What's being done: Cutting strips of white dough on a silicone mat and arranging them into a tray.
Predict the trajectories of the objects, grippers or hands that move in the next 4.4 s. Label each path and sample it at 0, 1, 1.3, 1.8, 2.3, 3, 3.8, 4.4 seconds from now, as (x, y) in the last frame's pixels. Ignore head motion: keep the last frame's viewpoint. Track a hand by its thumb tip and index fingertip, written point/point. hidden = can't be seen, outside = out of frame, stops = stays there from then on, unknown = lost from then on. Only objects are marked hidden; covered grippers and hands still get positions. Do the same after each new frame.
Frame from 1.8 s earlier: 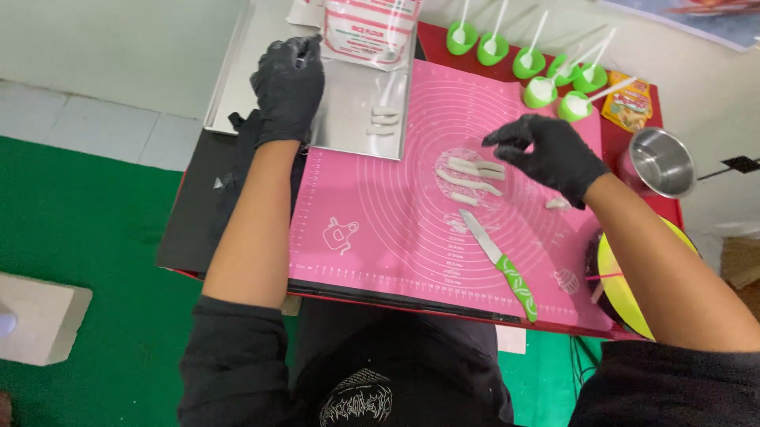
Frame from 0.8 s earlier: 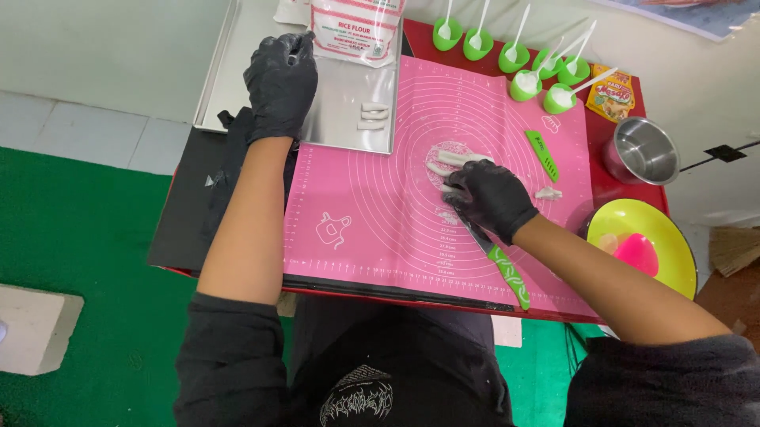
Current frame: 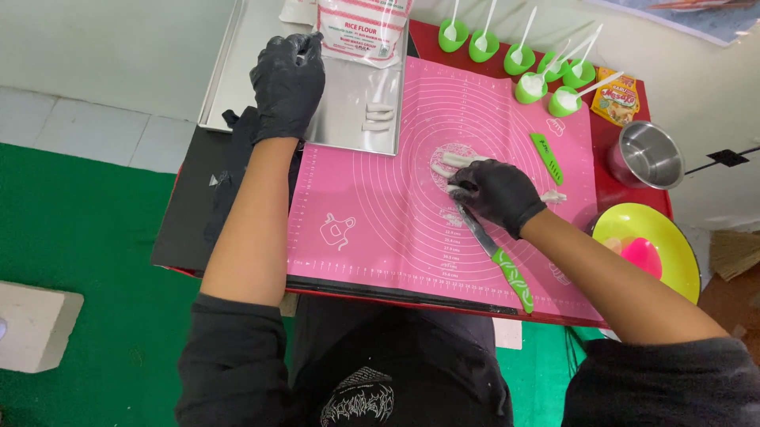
short white dough piece: (456, 190) (461, 185) (467, 169) (390, 123) (369, 138) hidden hidden (374, 140)
left hand: (316, 39)/(310, 44) (317, 42)/(312, 45) (314, 43)/(309, 43) (317, 46)/(311, 50) (320, 44)/(314, 47) (366, 135)/(337, 70) (370, 137)/(339, 73) (365, 102)/(338, 65)
right hand: (454, 191)/(453, 180) (465, 195)/(458, 179) (472, 176)/(468, 164) (398, 128)/(390, 117) (370, 144)/(368, 128) (373, 147)/(379, 137) (386, 142)/(391, 131) (398, 120)/(399, 115)

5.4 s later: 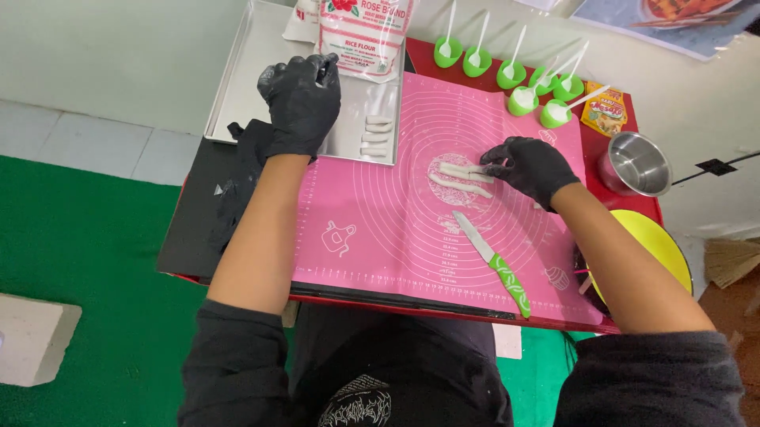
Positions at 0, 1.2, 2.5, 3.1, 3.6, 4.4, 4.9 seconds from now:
knife with green patterned handle: (493, 260) (493, 260) (486, 260) (479, 246) stops
left hand: (334, 60)/(324, 69) (333, 68)/(336, 56) (394, 115)/(402, 95) (379, 96)/(389, 75) (376, 92)/(385, 70) stops
right hand: (488, 167)/(482, 162) (477, 166)/(471, 159) (486, 268)/(495, 263) (475, 258)/(489, 227) stops

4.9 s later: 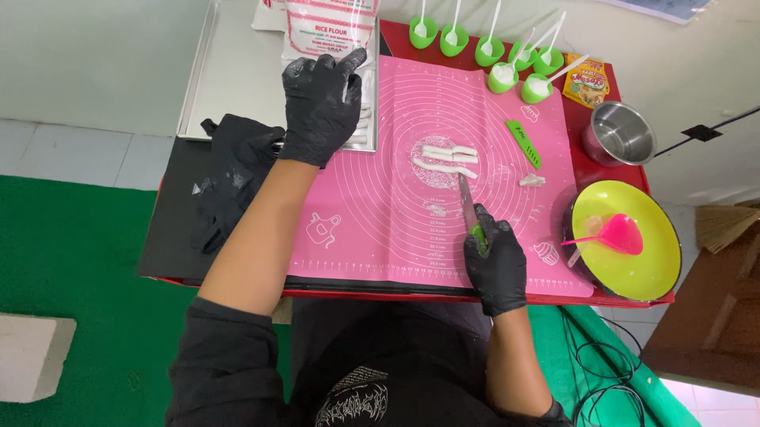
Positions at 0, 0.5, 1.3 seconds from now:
knife with green patterned handle: (474, 227) (478, 228) (490, 226)
right hand: (472, 237)/(481, 208) (477, 239)/(486, 210) (485, 238)/(499, 208)

